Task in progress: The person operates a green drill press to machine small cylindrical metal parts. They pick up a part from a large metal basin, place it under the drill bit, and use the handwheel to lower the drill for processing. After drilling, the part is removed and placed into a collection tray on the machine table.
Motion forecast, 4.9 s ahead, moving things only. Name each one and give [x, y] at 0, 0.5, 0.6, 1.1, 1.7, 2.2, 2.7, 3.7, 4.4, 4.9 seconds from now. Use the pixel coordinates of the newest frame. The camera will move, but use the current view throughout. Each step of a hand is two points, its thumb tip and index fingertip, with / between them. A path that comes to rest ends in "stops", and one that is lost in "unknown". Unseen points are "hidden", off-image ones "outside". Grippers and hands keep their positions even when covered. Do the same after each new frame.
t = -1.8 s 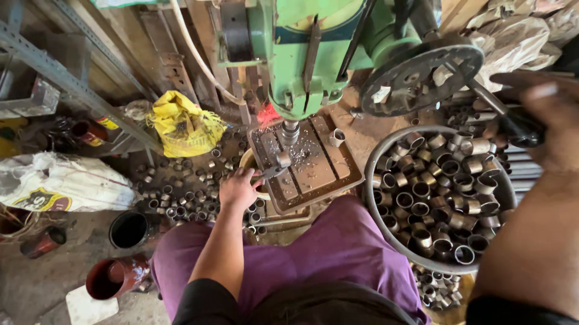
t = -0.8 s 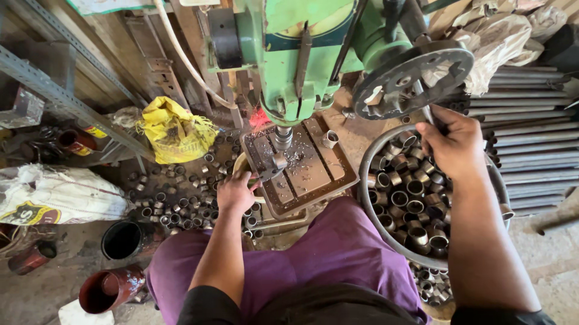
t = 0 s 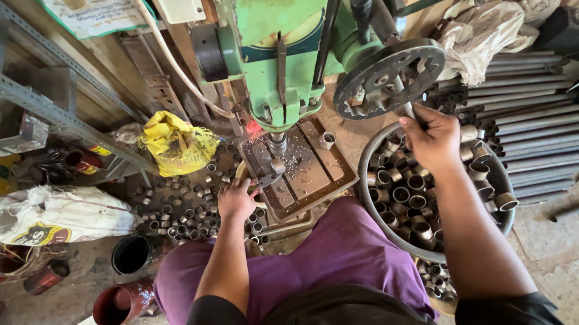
drill press feed lever with black knobs: [409, 110] [404, 110] [403, 110] [401, 110] [391, 110] [403, 117] [447, 113] [424, 104] [471, 93] [471, 93]
right hand: [402, 118]/[401, 107] [398, 118]/[399, 104] [396, 117]/[398, 103] [393, 115]/[396, 102] [391, 98]/[383, 105] outside [430, 121]/[428, 108] [433, 119]/[440, 102] [518, 146]/[556, 119] [426, 197]/[418, 182]

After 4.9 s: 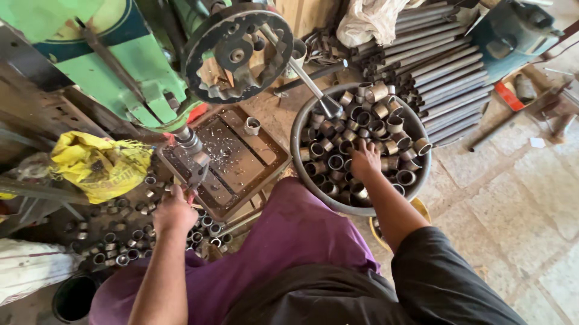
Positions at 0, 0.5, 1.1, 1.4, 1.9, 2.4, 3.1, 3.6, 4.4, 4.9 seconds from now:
drill press feed lever with black knobs: [318, 94] [318, 94] [318, 94] [318, 94] [318, 94] [318, 94] [318, 94] [361, 61] [339, 70] [322, 77]
red-handled pliers: [194, 178] [195, 188] [112, 254] [109, 265] [207, 208] [250, 190] [210, 183] [203, 178] stops
short metal sleeve: hidden [343, 147] [315, 143] [304, 147] [284, 145] [265, 167] [221, 167] [210, 160] stops
left hand: [190, 199]/[178, 192] [192, 209]/[187, 201] [147, 248]/[129, 236] [141, 254]/[115, 247] [209, 224]/[210, 214] [247, 221]/[249, 199] [204, 194]/[196, 190] [197, 191]/[187, 184] stops
right hand: [355, 162]/[346, 149] [339, 148]/[344, 145] [322, 131]/[314, 135] [312, 136]/[304, 140] [294, 142]/[285, 137] [272, 174]/[260, 151] [306, 133]/[301, 121] [389, 50]/[362, 51] [332, 87]/[324, 81] [310, 91]/[307, 86]

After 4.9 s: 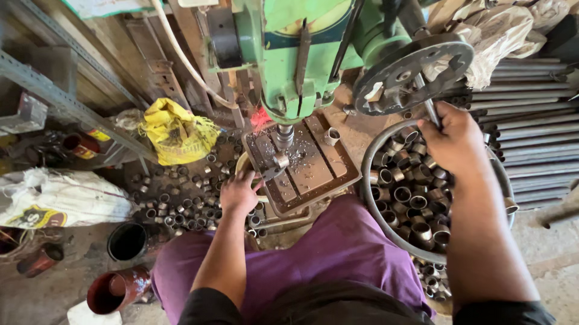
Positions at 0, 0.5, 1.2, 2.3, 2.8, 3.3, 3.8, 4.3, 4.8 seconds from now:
drill press feed lever with black knobs: [432, 112] [437, 111] [418, 111] [416, 110] [410, 113] outside [440, 107] [427, 111] [526, 105]
right hand: [422, 124]/[420, 118] [428, 124]/[424, 124] [410, 116]/[412, 115] [406, 110]/[406, 107] [402, 83]/[400, 85] outside [423, 112]/[421, 107] [411, 112]/[411, 107] [510, 106]/[531, 76]

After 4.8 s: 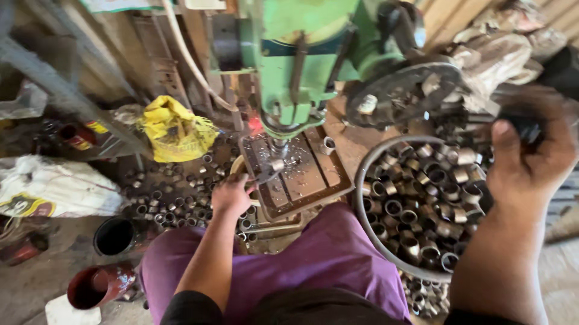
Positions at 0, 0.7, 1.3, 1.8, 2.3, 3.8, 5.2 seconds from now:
drill press feed lever with black knobs: [518, 125] [470, 131] [470, 131] [470, 131] [470, 131] [470, 131] [460, 118]
red-handled pliers: [263, 177] [265, 174] [256, 189] [190, 217] [232, 200] [314, 219] [267, 177]
short metal sleeve: [277, 164] [275, 158] [267, 173] hidden hidden hidden hidden
short metal sleeve: hidden hidden hidden hidden [490, 219] [338, 210] [281, 163]
left hand: [254, 184]/[246, 180] [257, 189]/[247, 183] [243, 208]/[241, 193] [200, 234]/[194, 213] [218, 225]/[217, 210] [280, 238]/[297, 229] [261, 184]/[252, 180]
right hand: [501, 125]/[522, 98] [511, 163]/[557, 137] [466, 195]/[475, 189] [419, 221]/[427, 210] [483, 215]/[502, 213] [346, 225]/[340, 203] [459, 124]/[460, 107]

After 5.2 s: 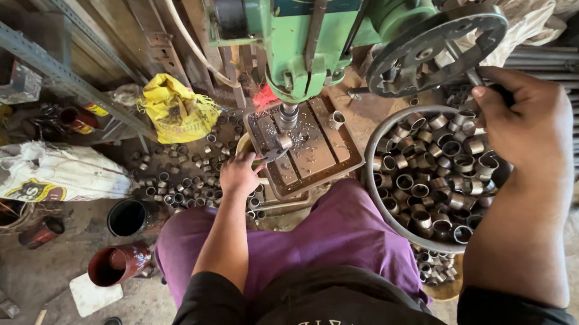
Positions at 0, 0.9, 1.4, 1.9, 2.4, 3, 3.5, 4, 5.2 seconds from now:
drill press feed lever with black knobs: [478, 83] [435, 93] [430, 94] [427, 94] [424, 91] [418, 103] [507, 85] [464, 87] [441, 107]
right hand: [478, 89]/[479, 70] [427, 98]/[432, 90] [423, 98]/[432, 87] [420, 94]/[428, 86] [418, 92]/[423, 80] [442, 24]/[421, 19] outside [435, 90]/[444, 63] [564, 99]/outside

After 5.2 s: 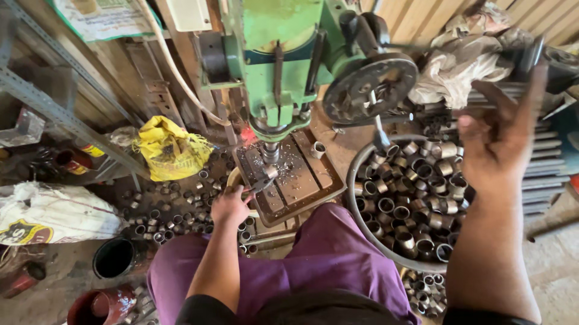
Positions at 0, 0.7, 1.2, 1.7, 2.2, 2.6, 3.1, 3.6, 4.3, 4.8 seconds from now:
drill press feed lever with black knobs: [380, 128] [436, 116] [436, 116] [436, 116] [436, 116] [436, 116] [436, 116] [436, 116] [392, 110] [389, 112]
red-handled pliers: [259, 185] [213, 202] [207, 216] [257, 215] [302, 216] [298, 216] [290, 210] [257, 185] stops
short metal sleeve: [271, 172] [226, 184] hidden hidden hidden hidden hidden hidden hidden hidden
short metal sleeve: hidden hidden [491, 228] [375, 191] [323, 202] [319, 204] [311, 199] [268, 172] stops
left hand: [252, 196]/[241, 192] [201, 227]/[199, 216] [211, 223]/[189, 218] [244, 232]/[249, 225] [277, 236]/[286, 227] [274, 242]/[286, 230] [268, 237]/[277, 225] [250, 195]/[242, 190] [253, 191]/[243, 186] [253, 192]/[244, 187]
right hand: [471, 117]/[537, 76] [440, 185]/[448, 184] [479, 226]/[483, 221] [381, 196]/[377, 183] [330, 218]/[322, 196] [329, 216]/[319, 203] [328, 213]/[319, 186] [414, 157]/[413, 143] [396, 118]/[394, 108] [389, 117]/[389, 111]

